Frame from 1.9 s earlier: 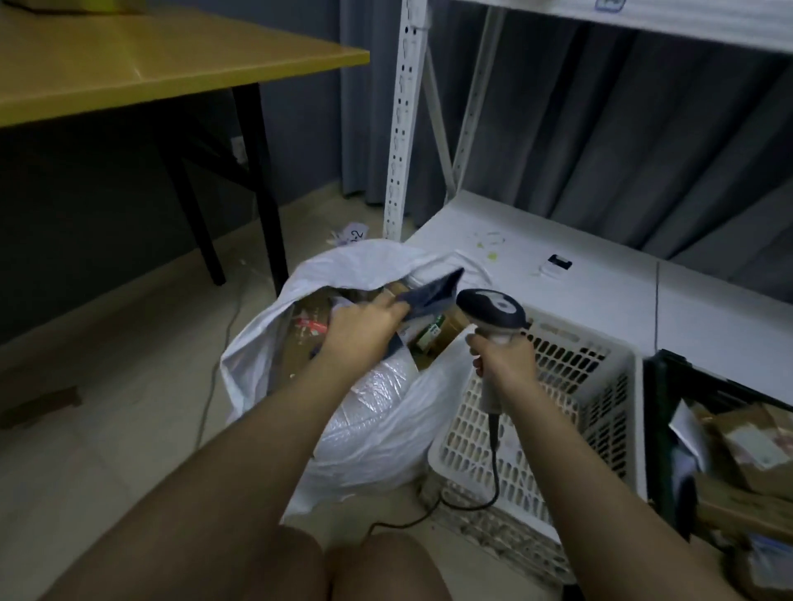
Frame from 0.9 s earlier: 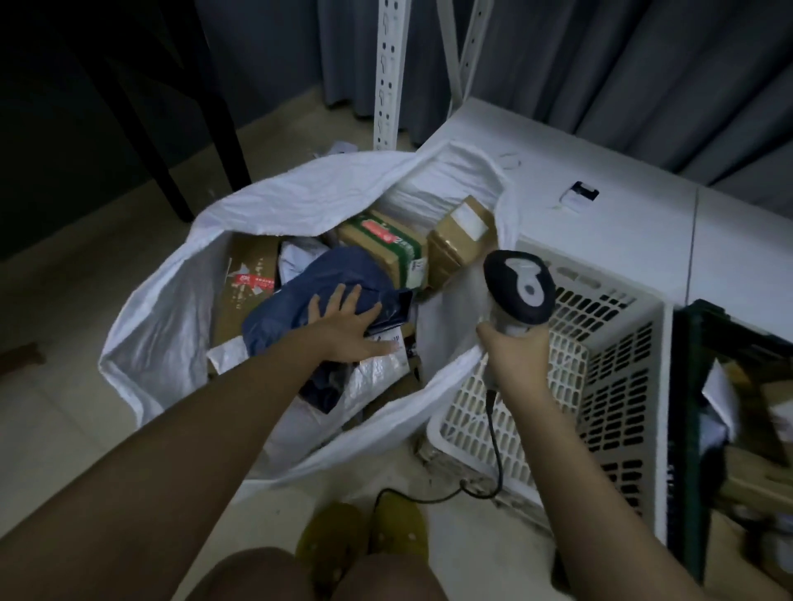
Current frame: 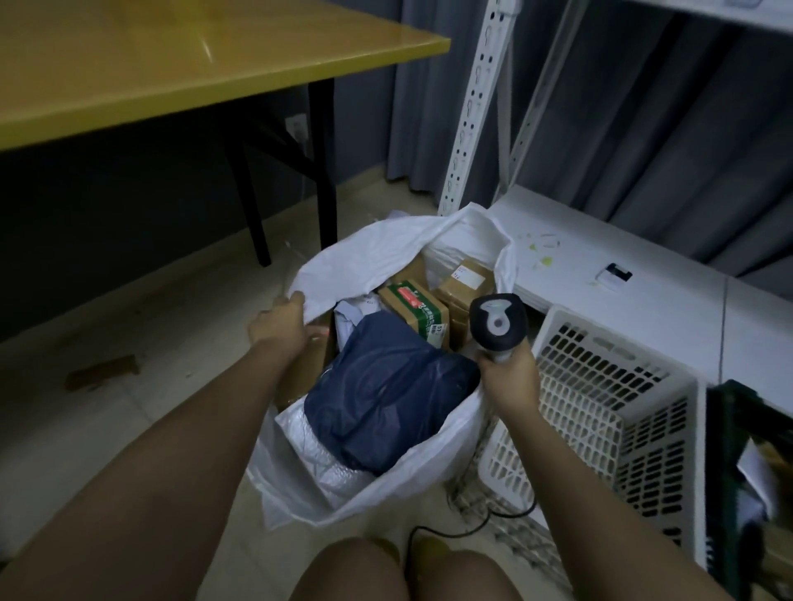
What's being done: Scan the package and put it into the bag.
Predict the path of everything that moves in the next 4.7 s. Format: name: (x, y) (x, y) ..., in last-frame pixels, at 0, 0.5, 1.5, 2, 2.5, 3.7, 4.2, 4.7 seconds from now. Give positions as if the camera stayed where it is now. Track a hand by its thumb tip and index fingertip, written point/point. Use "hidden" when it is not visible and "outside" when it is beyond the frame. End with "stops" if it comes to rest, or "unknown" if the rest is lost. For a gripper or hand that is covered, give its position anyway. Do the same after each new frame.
handheld barcode scanner: (498, 327) (567, 149) (633, 302) outside outside outside outside outside
large white woven sack: (378, 366) (393, 322) (405, 373) (381, 403) (391, 413) stops
flat tan package labeled 4032: hidden hidden hidden hidden outside outside outside (732, 324)
left hand: (324, 326)/(299, 308) (344, 84)/(342, 105) (300, 250)/(294, 229) (622, 400)/(625, 366) outside outside (758, 391)/(775, 368) (630, 273)/(621, 268)
right hand: (478, 353)/(493, 338) (540, 201)/(549, 186) (597, 337)/(617, 322) (756, 505)/(768, 494) outside outside outside outside

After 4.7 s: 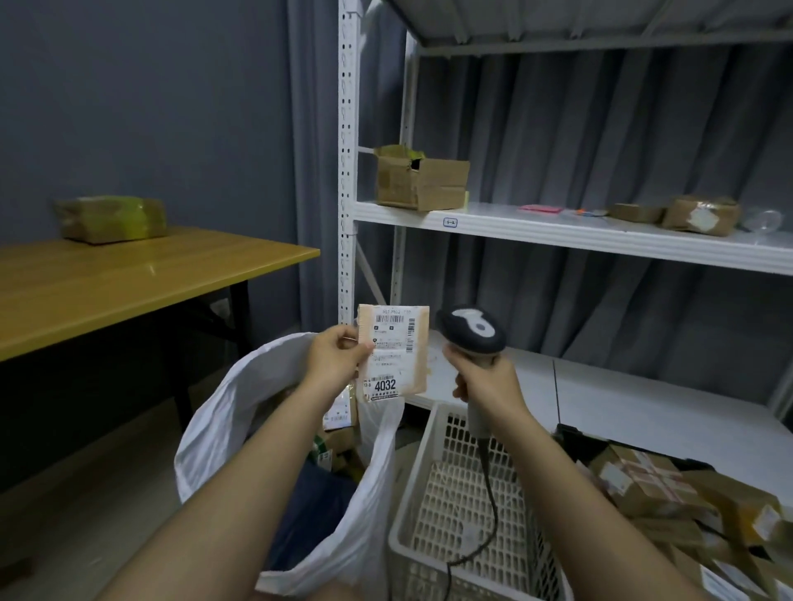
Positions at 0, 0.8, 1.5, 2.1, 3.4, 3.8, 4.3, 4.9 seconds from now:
handheld barcode scanner: (471, 338) (445, 358) (472, 395) (746, 572) (662, 430) (562, 366) (457, 335) (421, 374)
flat tan package labeled 4032: (393, 351) (383, 348) (314, 464) stops
small brown box with white label: (681, 576) (681, 576) (681, 576) (681, 576) (565, 419) (465, 360) (377, 342) (363, 340)
left hand: (369, 343)/(368, 342) (362, 338)/(360, 335) (356, 388)/(355, 368) (623, 490)/(615, 473) (526, 430)/(539, 393) (447, 378)/(423, 339) (354, 349)/(333, 324) (331, 330)/(319, 334)
right hand: (445, 349)/(453, 354) (420, 380)/(435, 398) (452, 411)/(460, 421) (710, 570)/(718, 585) (627, 407)/(626, 424) (517, 363)/(530, 368) (426, 338)/(444, 338) (397, 399)/(412, 411)

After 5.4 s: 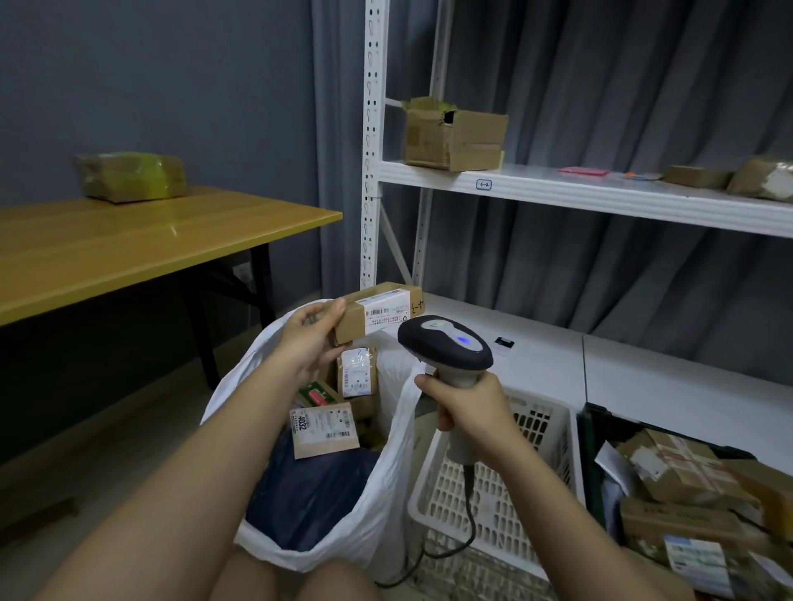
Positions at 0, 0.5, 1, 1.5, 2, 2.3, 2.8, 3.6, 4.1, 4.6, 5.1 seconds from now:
handheld barcode scanner: (446, 352) (498, 375) (788, 593) outside outside outside (632, 352) (496, 298) (563, 267) (531, 309) (496, 349)
small brown box with white label: (377, 312) hidden hidden hidden hidden hidden hidden (360, 472) stops
black patterned box: hidden hidden hidden outside outside (671, 501) (522, 347) (426, 292) (439, 274) (434, 321) (409, 329)
left hand: (344, 302)/(333, 305) (387, 389)/(381, 349) (644, 513)/(633, 483) outside/(748, 588) outside/(741, 582) (708, 520)/(645, 460) (512, 388)/(537, 311) (412, 290)/(388, 274) (413, 332)/(388, 239) (398, 345)/(366, 247) (371, 286)/(358, 274)
right hand: (420, 377)/(429, 390) (470, 387)/(479, 402) (740, 592)/outside outside outside (792, 580)/outside (600, 332)/(590, 340) (459, 302)/(467, 298) (509, 263)/(533, 266) (481, 327)/(507, 316) (462, 355)/(483, 349)

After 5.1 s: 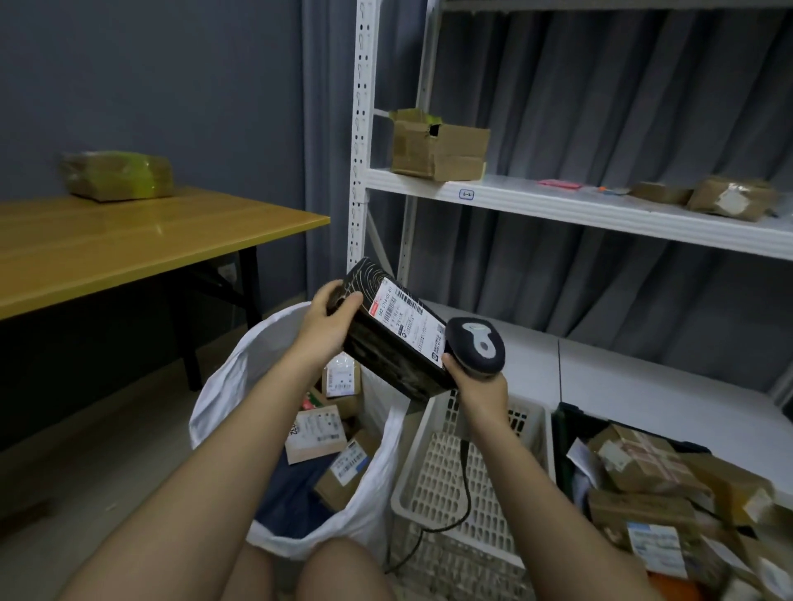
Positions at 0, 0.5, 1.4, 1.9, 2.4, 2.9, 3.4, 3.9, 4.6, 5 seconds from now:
handheld barcode scanner: (475, 349) (450, 350) (457, 349) (475, 384) (662, 533) outside (708, 516) (723, 517) (572, 418) (522, 437)
black patterned box: (394, 331) (387, 337) (341, 302) (361, 391) (375, 407) stops
brown John Jeff printed box: (644, 527) (644, 527) (644, 527) (644, 527) (644, 527) (644, 527) (641, 517) (613, 475) (466, 385) (432, 367)
left hand: (359, 289)/(347, 278) (380, 299)/(368, 284) (323, 271)/(302, 252) (354, 388)/(356, 369) (556, 477)/(550, 453) (641, 555)/(635, 535) (620, 527)/(618, 508) (603, 447)/(591, 422) (442, 378)/(427, 348) (410, 361)/(389, 332)
right hand: (443, 355)/(462, 350) (438, 378)/(439, 357) (432, 365)/(441, 368) (454, 395)/(462, 414) (630, 539)/(639, 557) outside (682, 515)/(701, 520) (681, 512)/(704, 515) (549, 434)/(555, 438) (500, 461)/(516, 472)

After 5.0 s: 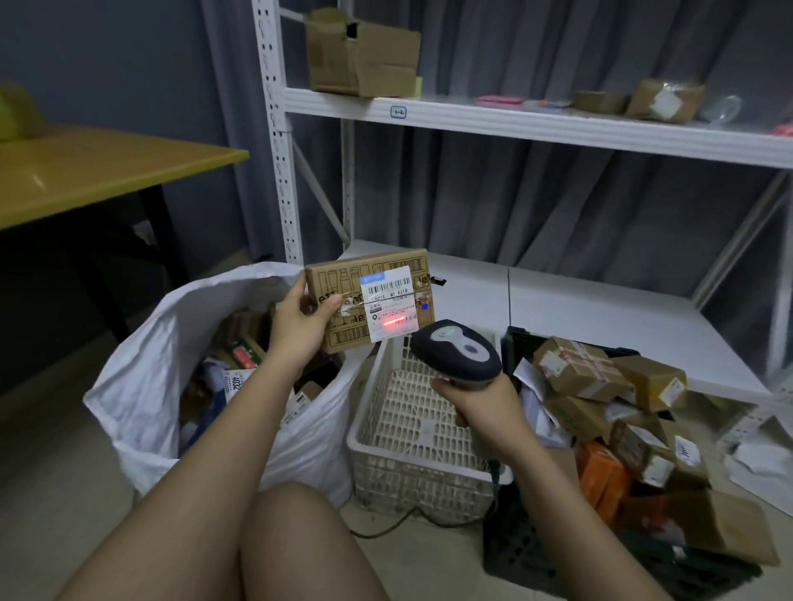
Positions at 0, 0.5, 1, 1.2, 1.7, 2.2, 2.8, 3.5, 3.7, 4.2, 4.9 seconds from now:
handheld barcode scanner: (456, 356) (439, 337) (434, 347) (496, 374) (656, 374) (633, 363) (641, 370) (544, 343) (521, 341) (522, 314) (493, 320)
brown John Jeff printed box: (369, 300) (316, 286) (309, 417) stops
brown box with red-and-white tape: (580, 369) (580, 369) (580, 369) (580, 369) (579, 365) (575, 371) (535, 355) (417, 356) (392, 323) (401, 328) (389, 353)
left hand: (336, 294)/(313, 265) (288, 280)/(247, 251) (302, 335)/(302, 315) (376, 323)/(382, 308) (567, 352)/(555, 338) (576, 385)/(561, 336) (512, 324)/(507, 340) (398, 340)/(382, 315) (356, 321)/(349, 315) (377, 351)/(365, 345) (374, 351)/(345, 317)
right hand: (436, 383)/(451, 390) (415, 363)/(428, 363) (412, 367)/(426, 378) (473, 391)/(482, 400) (625, 376)/(628, 387) (610, 366)/(612, 370) (610, 362)/(635, 374) (508, 351)/(520, 354) (485, 350)/(506, 348) (480, 320)/(494, 319) (471, 342)/(478, 337)

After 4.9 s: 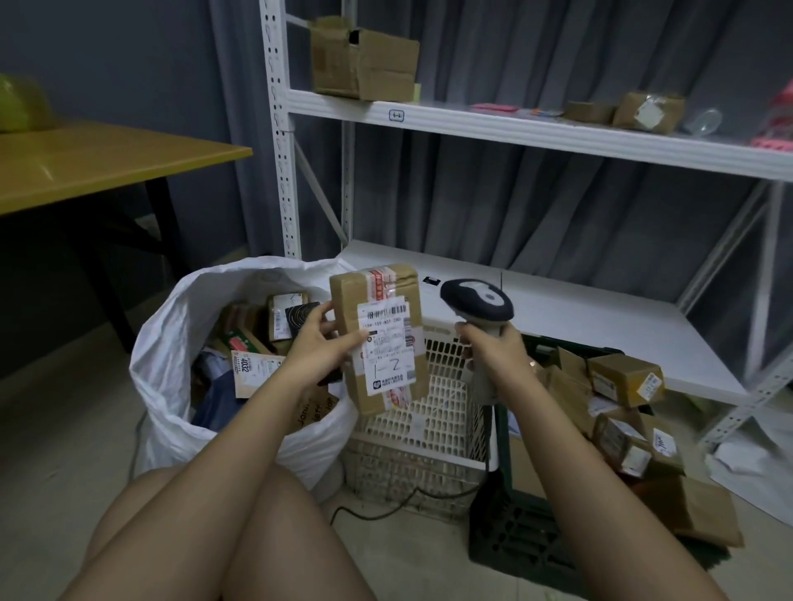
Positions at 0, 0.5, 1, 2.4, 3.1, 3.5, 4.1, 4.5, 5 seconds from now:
handheld barcode scanner: (477, 306) (444, 341) (445, 335) (655, 449) (746, 499) (776, 498) (628, 397) (560, 360) (522, 334)
brown box with red-and-white tape: (380, 337) (370, 323) (365, 323) (268, 346) stops
long brown box with red tape: (688, 508) (688, 508) (688, 508) (688, 508) (665, 503) (664, 482) (520, 401) (458, 354) (414, 351)
left hand: (366, 332)/(339, 302) (360, 317)/(329, 289) (354, 315)/(320, 288) (522, 383)/(522, 376) (587, 457)/(590, 456) (591, 446)/(594, 443) (477, 374)/(477, 389) (419, 341)/(399, 326) (341, 306)/(363, 335)
right hand: (456, 326)/(463, 323) (418, 370)/(427, 367) (419, 363)/(432, 369) (631, 440)/(653, 452) (678, 491)/(742, 519) (708, 479)/(765, 509) (588, 402)/(606, 395) (519, 367)/(542, 368) (479, 352)/(505, 339)

